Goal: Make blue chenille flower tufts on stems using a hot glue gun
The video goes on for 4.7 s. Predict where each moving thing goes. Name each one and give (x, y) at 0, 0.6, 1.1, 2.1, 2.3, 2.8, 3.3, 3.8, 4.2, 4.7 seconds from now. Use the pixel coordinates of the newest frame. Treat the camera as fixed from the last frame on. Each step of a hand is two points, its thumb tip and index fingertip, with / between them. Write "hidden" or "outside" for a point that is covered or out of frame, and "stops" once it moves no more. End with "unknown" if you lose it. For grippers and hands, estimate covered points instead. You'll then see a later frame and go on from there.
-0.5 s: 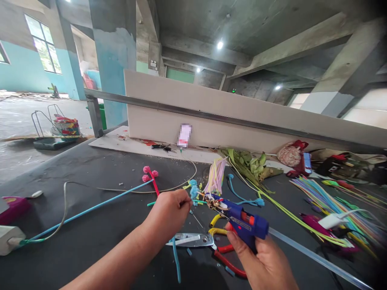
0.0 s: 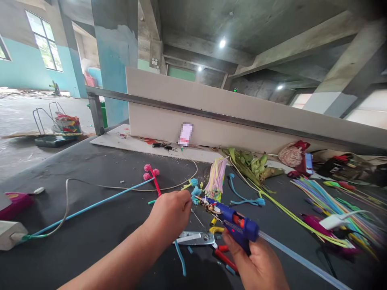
blue hot glue gun: (237, 224) (239, 223) (269, 220) (266, 230) (265, 231) (265, 226) stops
blue chenille stem with flower tuft: (195, 197) (196, 199) (185, 215) (184, 188) (186, 190) (187, 192) (185, 187) (163, 179) (169, 180) (179, 180)
left hand: (187, 201)/(183, 212) (180, 217)/(189, 214) (200, 201)/(195, 209) (188, 185)/(186, 196) (189, 187)/(187, 199) (190, 189)/(187, 200) (186, 184)/(185, 196) (167, 176)/(168, 182) (173, 176)/(172, 185) (183, 179)/(179, 187)
right hand: (226, 231)/(224, 220) (228, 233)/(226, 227) (261, 228)/(254, 237) unknown

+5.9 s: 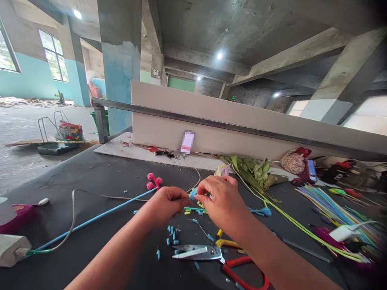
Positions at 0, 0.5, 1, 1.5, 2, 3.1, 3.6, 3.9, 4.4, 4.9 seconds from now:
blue chenille stem with flower tuft: (192, 195) (194, 199) (195, 196) (206, 199) (211, 201) (210, 204) (239, 198) (243, 196) (224, 204) (214, 206)
left hand: (192, 202)/(188, 208) (195, 203)/(188, 211) (194, 199)/(187, 210) (205, 206)/(201, 215) (187, 180)/(185, 179) (164, 219)/(169, 223) (190, 213)/(194, 218) unknown
right hand: (198, 192)/(201, 197) (197, 196)/(196, 197) (204, 191)/(199, 188) (203, 205)/(198, 198) (214, 192)/(210, 195) (213, 196)/(211, 204) (241, 188)/(237, 192) (245, 188)/(240, 193) (224, 192)/(221, 199) (213, 198)/(210, 206)

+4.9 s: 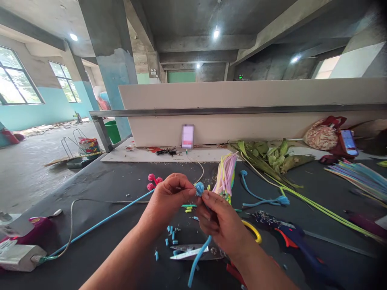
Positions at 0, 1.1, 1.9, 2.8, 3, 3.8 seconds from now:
blue chenille stem with flower tuft: (203, 203) (203, 204) (201, 196) (185, 218) (179, 218) (179, 217)
left hand: (196, 192)/(192, 194) (189, 183)/(192, 176) (199, 195)/(198, 195) (189, 230)/(190, 226) (184, 226)/(185, 228) (191, 209)/(182, 217)
right hand: (203, 194)/(200, 203) (203, 195)/(203, 205) (200, 194)/(200, 204) (191, 228)/(188, 246) (182, 239)/(174, 232) (300, 242)/(307, 245)

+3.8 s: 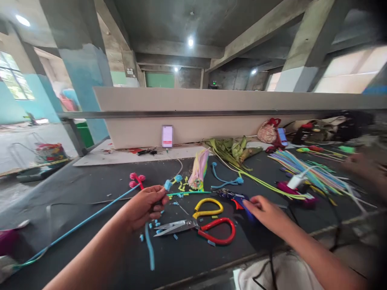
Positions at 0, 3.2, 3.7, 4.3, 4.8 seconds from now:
blue hot glue gun: (241, 202) hidden (207, 199) (212, 196) (241, 200)
left hand: (169, 190)/(163, 197) (165, 195)/(164, 200) (164, 198)/(163, 201) (164, 198)/(163, 202) (163, 194)/(163, 202)

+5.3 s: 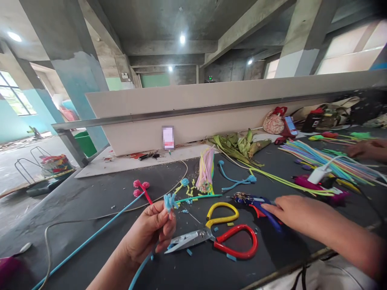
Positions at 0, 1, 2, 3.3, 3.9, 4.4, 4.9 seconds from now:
blue chenille stem with flower tuft: (166, 213) (171, 216) (174, 218) (179, 203) (182, 210) (178, 214) (174, 216)
left hand: (169, 213)/(170, 220) (175, 218)/(175, 228) (177, 220)/(177, 231) (173, 208)/(173, 213) (165, 207)/(169, 208) (170, 209)/(177, 210) (157, 204)/(177, 200)
right hand: (259, 204)/(276, 218) (178, 214)/(178, 218) (180, 210)/(182, 212) (178, 211)/(178, 206) (179, 203)/(179, 204) (178, 217)/(177, 223) (177, 215)/(176, 226)

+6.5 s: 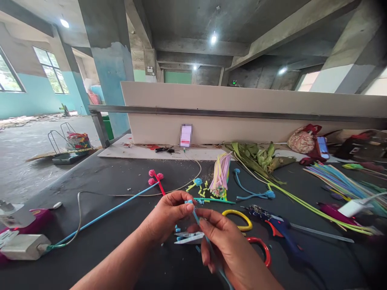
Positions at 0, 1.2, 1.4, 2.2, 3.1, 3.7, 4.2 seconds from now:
blue chenille stem with flower tuft: (198, 220) (213, 217) (215, 216) (224, 215) (218, 216) (212, 211) (211, 212)
left hand: (195, 208)/(192, 205) (181, 188)/(180, 189) (175, 186)/(175, 185) (180, 195)/(180, 192) (204, 208)/(199, 206) (205, 206)/(207, 213) (205, 209)/(206, 215)
right hand: (198, 217)/(194, 216) (214, 215)/(212, 223) (215, 210)/(210, 218) (223, 210)/(217, 214) (220, 212)/(214, 217) (214, 211)/(210, 220) (212, 212)/(209, 222)

